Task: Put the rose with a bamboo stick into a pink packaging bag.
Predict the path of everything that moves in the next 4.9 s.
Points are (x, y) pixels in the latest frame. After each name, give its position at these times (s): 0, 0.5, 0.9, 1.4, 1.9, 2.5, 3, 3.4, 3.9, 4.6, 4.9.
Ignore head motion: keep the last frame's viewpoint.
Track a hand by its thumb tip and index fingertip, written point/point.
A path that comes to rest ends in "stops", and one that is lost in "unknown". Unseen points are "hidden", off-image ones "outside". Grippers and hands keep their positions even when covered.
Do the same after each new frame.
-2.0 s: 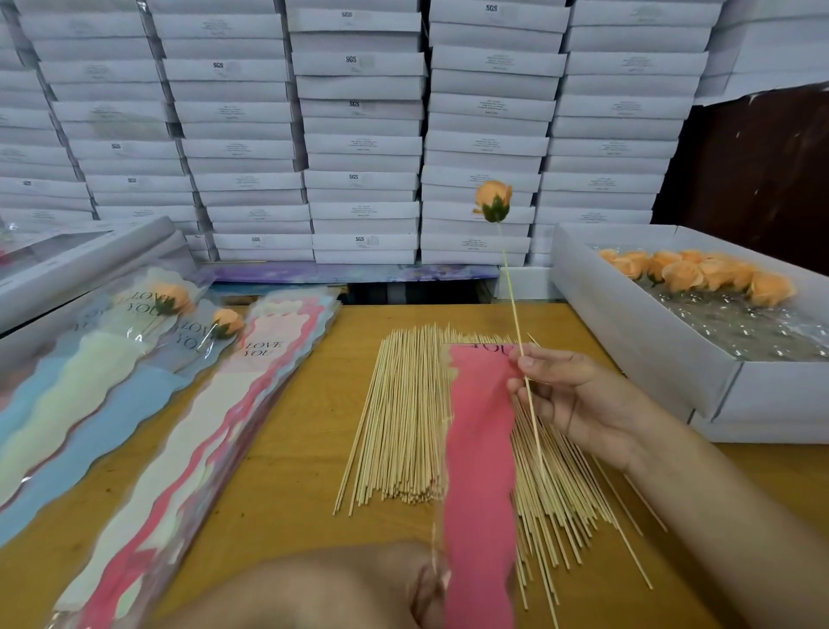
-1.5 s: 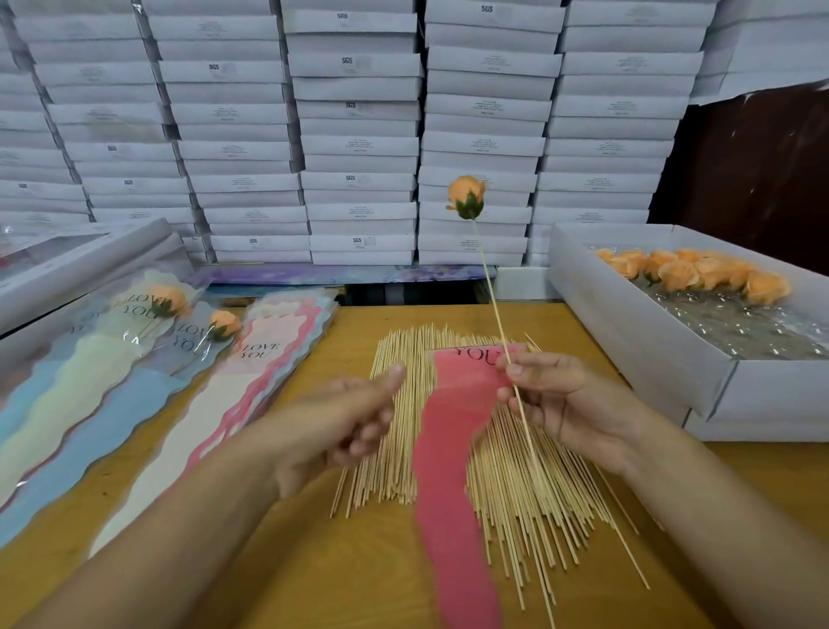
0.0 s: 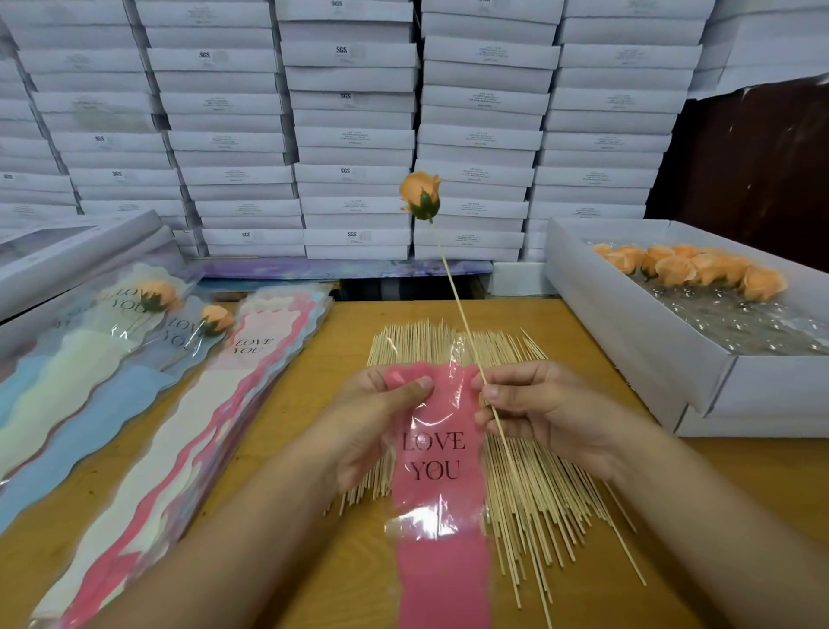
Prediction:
orange rose on a bamboo stick: (421, 195) (439, 197) (464, 182) (518, 41) (497, 63) (465, 68) (466, 106) (482, 125) (457, 137) (449, 185) (481, 205)
pink packaging bag: (440, 519) (432, 509) (422, 516) (427, 520) (427, 519) (430, 517) (441, 510) (438, 512) (437, 510) (429, 509) (438, 517)
left hand: (432, 386)/(441, 380) (434, 401)/(439, 402) (443, 422)/(437, 401) (454, 431)/(441, 406) (452, 430)/(440, 411) (446, 422)/(442, 405) (446, 406)/(444, 393) (451, 415)/(450, 399) (450, 412)/(449, 395) (445, 403)/(447, 388) (457, 423)/(458, 403)
right hand: (480, 400)/(466, 393) (483, 396)/(467, 386) (490, 376)/(480, 368) (496, 249)/(492, 245) (484, 270)/(479, 268) (466, 289)/(462, 287) (440, 312)/(439, 310) (450, 286)/(449, 289) (435, 314)/(431, 323) (430, 322)/(425, 330) (457, 265)/(455, 274)

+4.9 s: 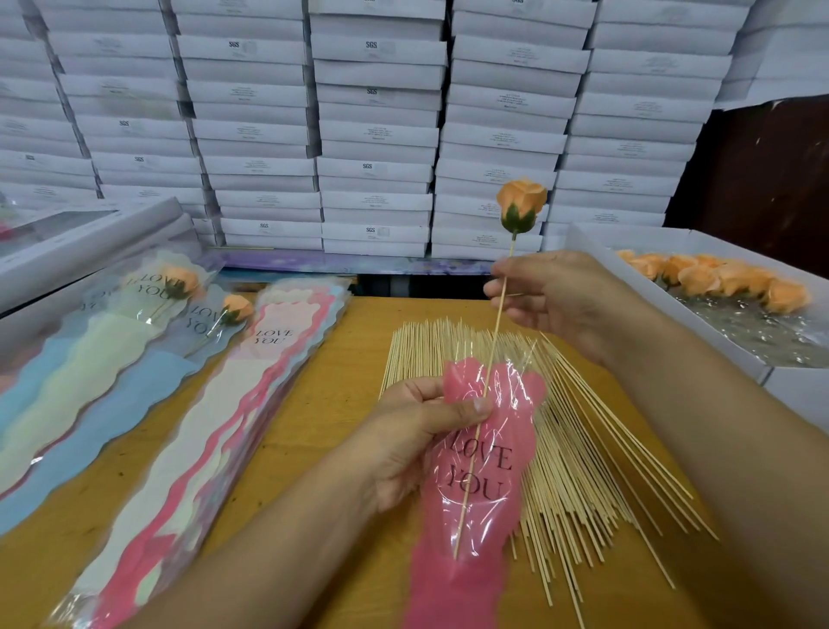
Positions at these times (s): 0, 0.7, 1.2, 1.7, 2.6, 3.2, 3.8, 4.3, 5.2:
orange rose on a bamboo stick: (521, 206) (492, 256) (481, 286) (486, 298) (451, 346) (443, 377) (435, 394) (428, 387) (459, 378)
pink packaging bag: (471, 512) (465, 507) (465, 508) (466, 514) (436, 513) (434, 511) (435, 512) (444, 508) (477, 499)
left hand: (493, 421)/(491, 401) (488, 404)/(486, 393) (486, 402)/(483, 401) (490, 410)/(491, 405) (459, 368)/(470, 379) (450, 364)/(452, 355) (446, 368)/(445, 354) (427, 353)/(440, 340) (455, 362)/(443, 350)
right hand: (493, 265)/(490, 274) (479, 291)/(474, 306) (473, 324)/(471, 328) (491, 267)/(472, 271) (457, 321)/(436, 318) (442, 303)/(432, 317) (455, 321)/(448, 303) (449, 385)/(443, 379) (461, 447)/(457, 434)

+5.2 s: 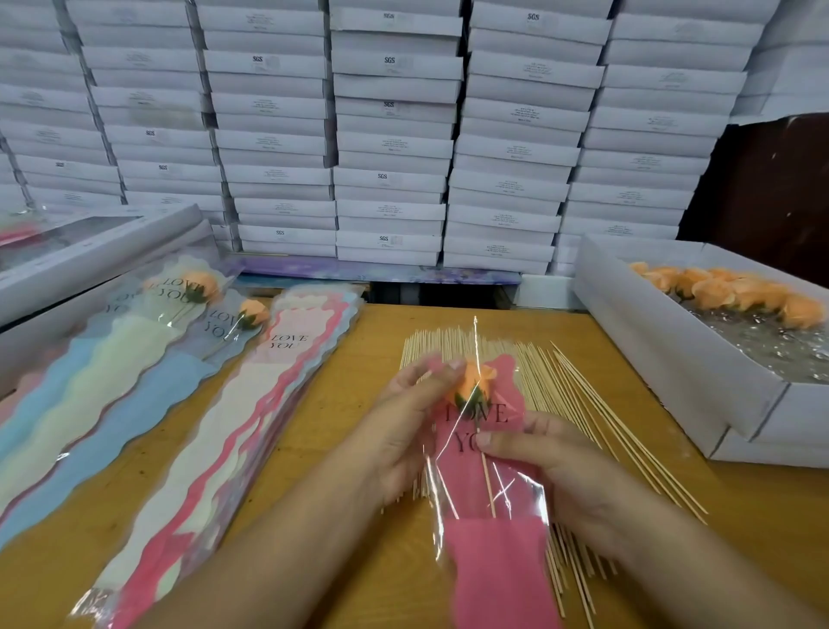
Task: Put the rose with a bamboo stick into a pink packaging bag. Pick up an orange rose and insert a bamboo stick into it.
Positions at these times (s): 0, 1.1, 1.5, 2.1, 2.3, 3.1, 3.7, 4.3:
orange rose on a bamboo stick: (474, 386) (520, 337) (464, 258) (213, 299) (216, 311) (224, 313) stops
pink packaging bag: (492, 506) (524, 471) (440, 429) (103, 419) (114, 434) (110, 418) (127, 410) (127, 410)
left hand: (470, 370)/(456, 358) (533, 491)/(542, 477) (461, 387)/(461, 381) (159, 380)/(140, 374) (166, 390)/(127, 361) (222, 359)/(207, 333) (406, 373)/(404, 363) (396, 369)/(406, 364)
right hand: (475, 455)/(470, 442) (516, 403)/(507, 392) (562, 365)/(523, 376) (549, 376)/(522, 377) (550, 375)/(523, 376) (547, 377)/(524, 376) (544, 381)/(520, 380) (698, 260)/(686, 269)

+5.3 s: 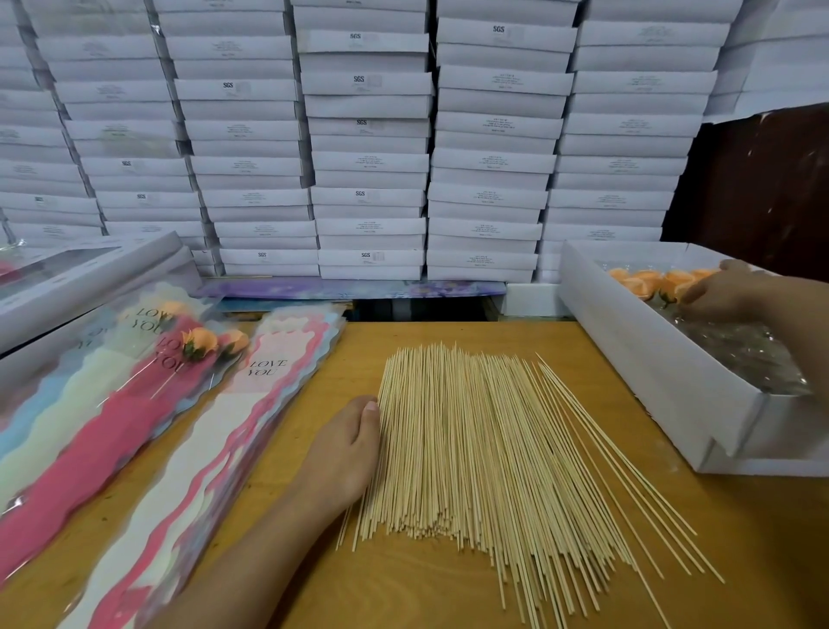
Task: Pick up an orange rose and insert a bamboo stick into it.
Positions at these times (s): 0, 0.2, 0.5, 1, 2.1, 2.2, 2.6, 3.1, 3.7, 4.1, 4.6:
orange rose head: hidden hidden hidden hidden (642, 225) (583, 256) (420, 416) (379, 399) (369, 393) (359, 390) (322, 379)
bamboo stick: hidden hidden hidden hidden hidden hidden hidden hidden hidden (527, 455) (523, 424)
left hand: (374, 395)/(388, 395) (377, 396)/(391, 394) (379, 397)/(394, 411) (380, 399)/(394, 419) (382, 405)/(384, 389) (384, 408)/(381, 383) (442, 449)/(448, 438) (404, 398)/(406, 400) (393, 388)/(398, 393) (383, 394)/(395, 398) (346, 377)/(365, 382)
right hand: (682, 301)/(681, 291) (678, 316)/(673, 306) (670, 322)/(672, 314) (660, 316)/(672, 307) (628, 237)/(627, 249) (572, 265)/(568, 274) (415, 436)/(400, 435) (453, 431)/(462, 443) (465, 450)/(488, 469) (517, 447)/(513, 469) (545, 447)/(533, 452)

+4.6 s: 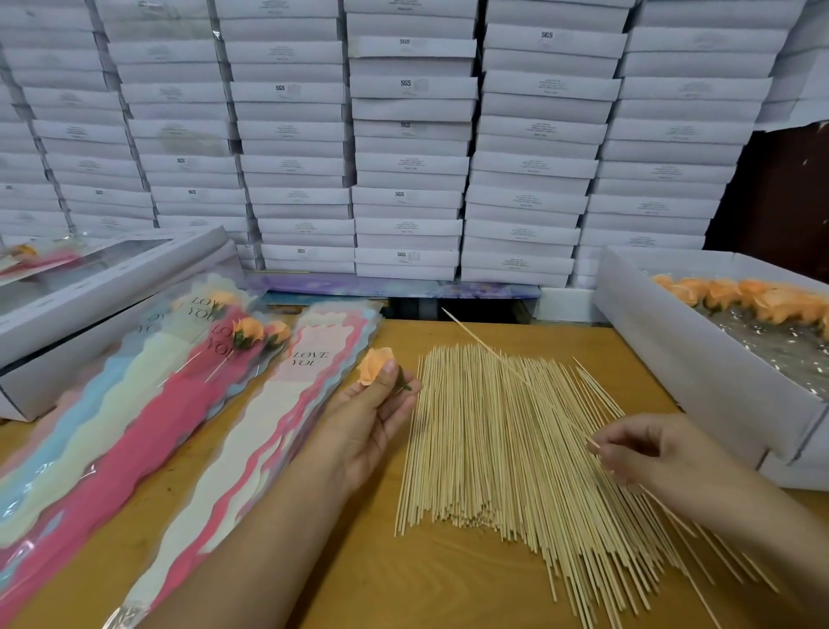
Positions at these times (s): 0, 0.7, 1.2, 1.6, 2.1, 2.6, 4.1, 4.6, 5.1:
orange rose head: (378, 368) (366, 366) (370, 368) (369, 369) (373, 368) (376, 368) (375, 365) (403, 336) (462, 273)
bamboo stick: (570, 423) (549, 442) (549, 440) (548, 432) (548, 428) (547, 433) (540, 445) (545, 466) (566, 431)
left hand: (396, 369)/(411, 375) (382, 361)/(393, 364) (389, 363)/(400, 365) (387, 363)/(398, 366) (390, 364)/(401, 363) (394, 366)/(406, 368) (393, 358)/(405, 363) (407, 349)/(415, 362) (282, 392)/(253, 407)
right hand: (592, 447)/(580, 451) (590, 460)/(580, 476) (581, 454)/(568, 452) (574, 446)/(570, 451) (583, 433)/(579, 456) (582, 435)/(578, 460) (567, 464)/(567, 486) (570, 500)/(570, 515) (584, 465)/(571, 473)

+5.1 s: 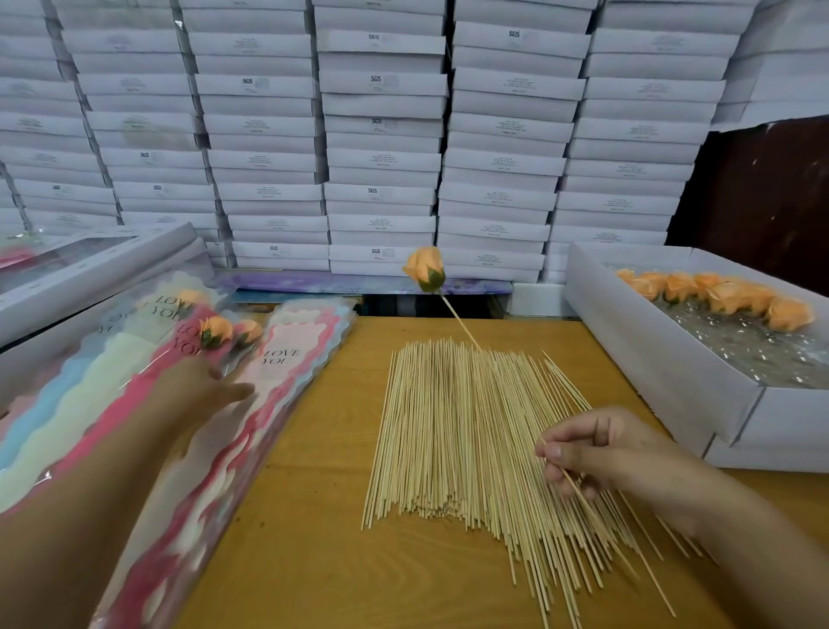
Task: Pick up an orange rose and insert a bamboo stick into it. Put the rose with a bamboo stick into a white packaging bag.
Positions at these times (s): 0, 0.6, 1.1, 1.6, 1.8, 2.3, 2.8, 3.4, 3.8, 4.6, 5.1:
orange rose head: (426, 268) (436, 260) (434, 269) (451, 256) (471, 252) (519, 252) (544, 247) (439, 235) (494, 246) (528, 196) (534, 124)
bamboo stick: (526, 420) (532, 421) (531, 422) (524, 427) (522, 424) (542, 424) (552, 419) (507, 445) (523, 430) (543, 403) (512, 330)
white packaging bag: (205, 449) (193, 443) (197, 432) (404, 460) (476, 500) (521, 498) (535, 515) (493, 519) (482, 534) (458, 553) (452, 559)
left hand: (251, 391)/(220, 407) (220, 403)/(211, 410) (210, 372)/(214, 387) (408, 424)/(397, 384) (471, 475)/(462, 427) (550, 572)/(547, 556) (552, 563)/(523, 577) (464, 401)/(462, 401) (470, 441)/(473, 439) (482, 465)/(463, 431) (485, 468)/(468, 434)
right hand: (542, 452)/(531, 461) (544, 447)/(531, 455) (545, 448)/(529, 453) (514, 456)/(503, 452) (516, 451)/(491, 448) (535, 425)/(512, 420) (544, 413)/(527, 411) (502, 467)/(486, 463) (516, 437)/(497, 435) (537, 399)/(523, 397) (506, 309)/(501, 312)

